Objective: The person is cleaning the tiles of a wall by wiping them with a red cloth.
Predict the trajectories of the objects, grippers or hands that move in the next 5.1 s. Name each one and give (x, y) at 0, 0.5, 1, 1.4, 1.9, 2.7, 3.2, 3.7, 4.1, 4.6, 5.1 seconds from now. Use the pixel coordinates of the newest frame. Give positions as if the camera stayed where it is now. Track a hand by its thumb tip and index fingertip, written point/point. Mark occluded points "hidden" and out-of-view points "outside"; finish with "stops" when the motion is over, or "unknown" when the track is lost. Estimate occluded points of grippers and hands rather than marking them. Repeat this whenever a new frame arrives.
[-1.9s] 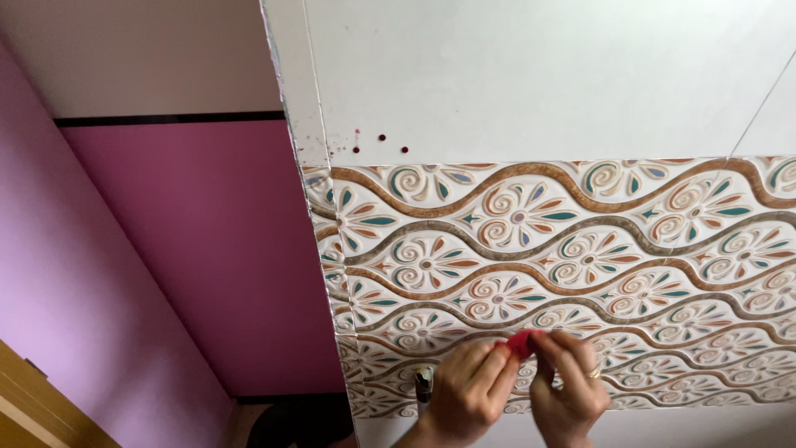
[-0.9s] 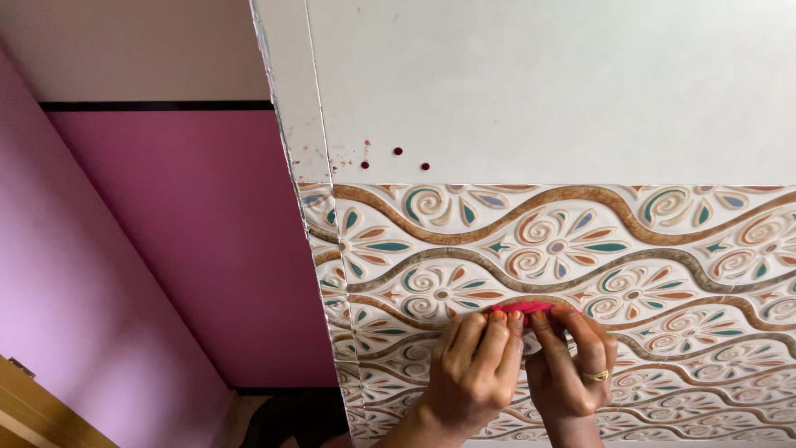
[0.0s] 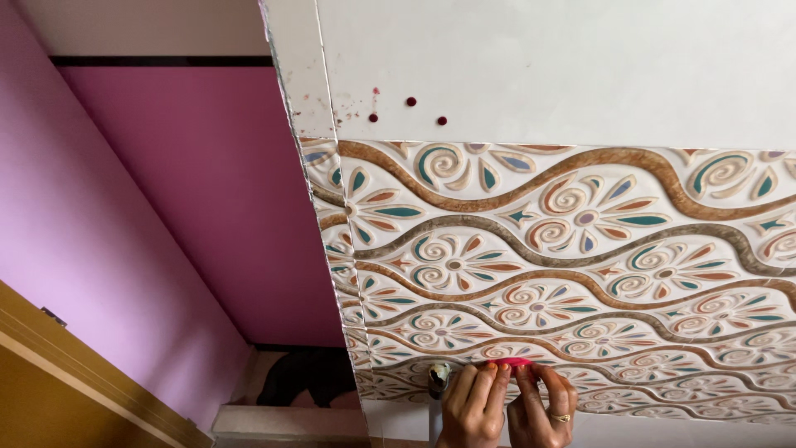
red cloth: (512, 363) (499, 384) (521, 403) (643, 297) (666, 219) (559, 340) (511, 370) (507, 398) (534, 268) (505, 243) (449, 312)
left hand: (500, 375)/(502, 362) (488, 394)/(490, 383) (503, 424)/(512, 413) (600, 318)/(608, 296) (644, 247)/(637, 231) (547, 359)/(549, 338) (500, 382)/(502, 367) (497, 409)/(501, 401) (514, 291)/(506, 273) (479, 261)/(471, 265) (394, 320)/(389, 327)
right hand: (529, 391)/(523, 364) (512, 401)/(507, 385) (538, 419)/(533, 403) (683, 311)/(668, 296) (669, 235)/(676, 220) (576, 359)/(572, 342) (528, 384)/(523, 370) (523, 409)/(520, 397) (571, 282)/(555, 278) (515, 288)/(512, 269) (498, 324)/(491, 311)

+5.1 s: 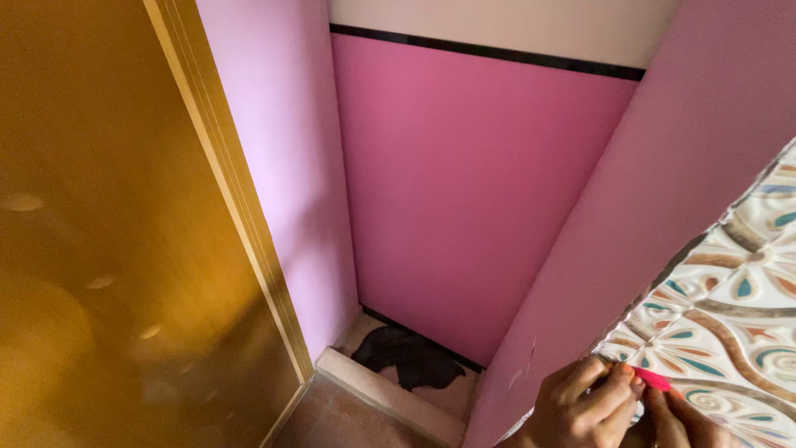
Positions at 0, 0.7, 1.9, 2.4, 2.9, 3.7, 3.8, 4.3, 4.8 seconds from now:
red cloth: (650, 380) (596, 397) (579, 376) (543, 394) (529, 408) (679, 372) (756, 326) (754, 272) (601, 356)
left hand: (641, 380)/(626, 383) (575, 398)/(578, 396) (566, 383)/(566, 371) (533, 402)/(534, 389) (518, 410)/(520, 397) (627, 387)/(664, 368) (706, 337)/(756, 315) (716, 290)/(737, 263) (576, 367)/(591, 350)
right hand: (669, 406)/(668, 390) (609, 417)/(612, 405) (597, 395)/(589, 380) (553, 418)/(549, 395) (531, 435)/(531, 410) (702, 402)/(703, 384) (773, 353)/(777, 332) (766, 303)/(765, 278) (618, 387)/(615, 360)

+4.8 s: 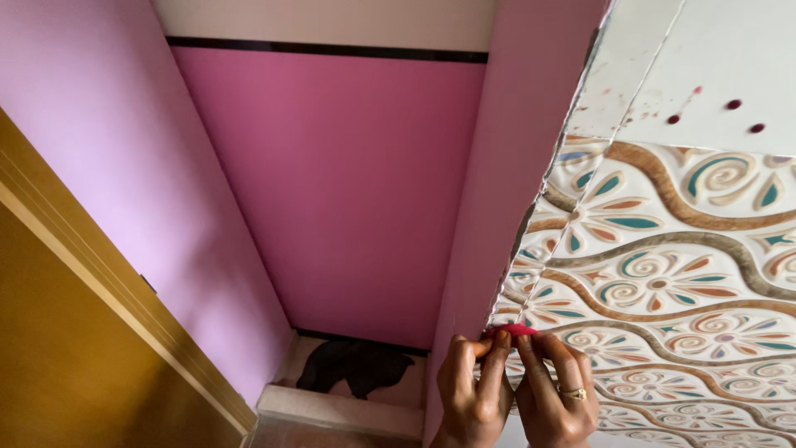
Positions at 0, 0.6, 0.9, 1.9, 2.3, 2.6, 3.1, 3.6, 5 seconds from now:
red cloth: (514, 331) (474, 380) (469, 393) (470, 397) (467, 404) (477, 391) (471, 436) outside outside
left hand: (495, 349)/(502, 329) (463, 385)/(464, 375) (456, 396)/(459, 389) (459, 400)/(459, 401) (454, 414)/(457, 410) (466, 401)/(469, 393) (461, 443)/(462, 428) outside outside
right hand: (537, 356)/(525, 332) (495, 398)/(482, 381) (490, 411)/(478, 393) (482, 413)/(475, 396) (477, 421)/(469, 407) (487, 410)/(483, 395) outside/(478, 439) outside outside

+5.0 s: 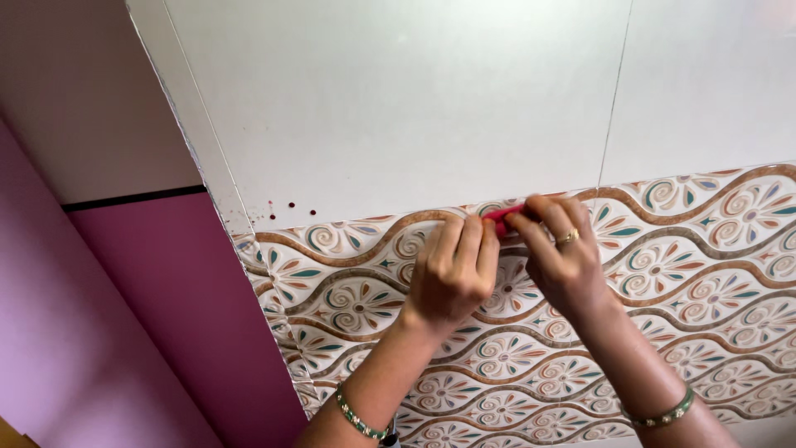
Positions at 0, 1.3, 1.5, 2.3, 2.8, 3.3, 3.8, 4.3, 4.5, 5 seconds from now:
red cloth: (501, 219) (527, 275) (570, 190) (596, 185) outside (441, 100) outside (440, 2) outside outside
left hand: (482, 228)/(482, 218) (511, 277)/(508, 271) (553, 195)/(543, 204) (560, 192)/(555, 196) outside (407, 115)/(404, 121) outside (406, 11)/(399, 27) outside outside
right hand: (537, 236)/(519, 213) (541, 285)/(534, 271) (585, 195)/(578, 185) (610, 193)/(599, 176) outside (482, 108)/(458, 93) outside (490, 3)/outside outside outside

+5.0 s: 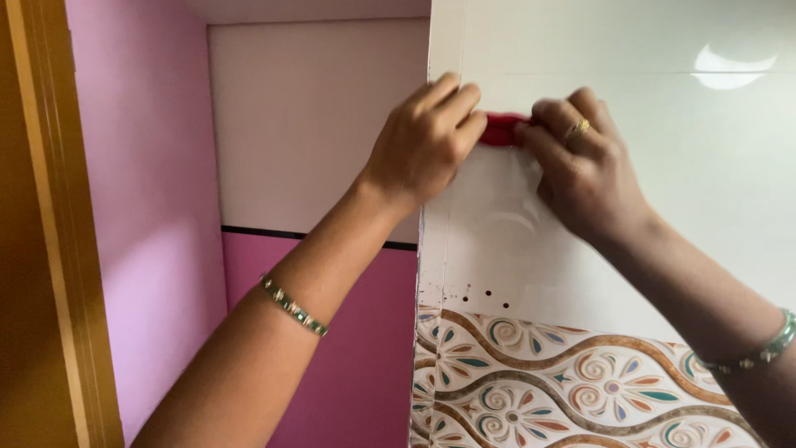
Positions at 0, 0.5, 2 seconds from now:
red cloth: (501, 128) (498, 142) (580, 379)
left hand: (467, 118)/(465, 127) (464, 151)/(463, 156) (557, 371)/(541, 370)
right hand: (543, 145)/(521, 132) (539, 137)/(518, 132) (606, 431)/(594, 385)

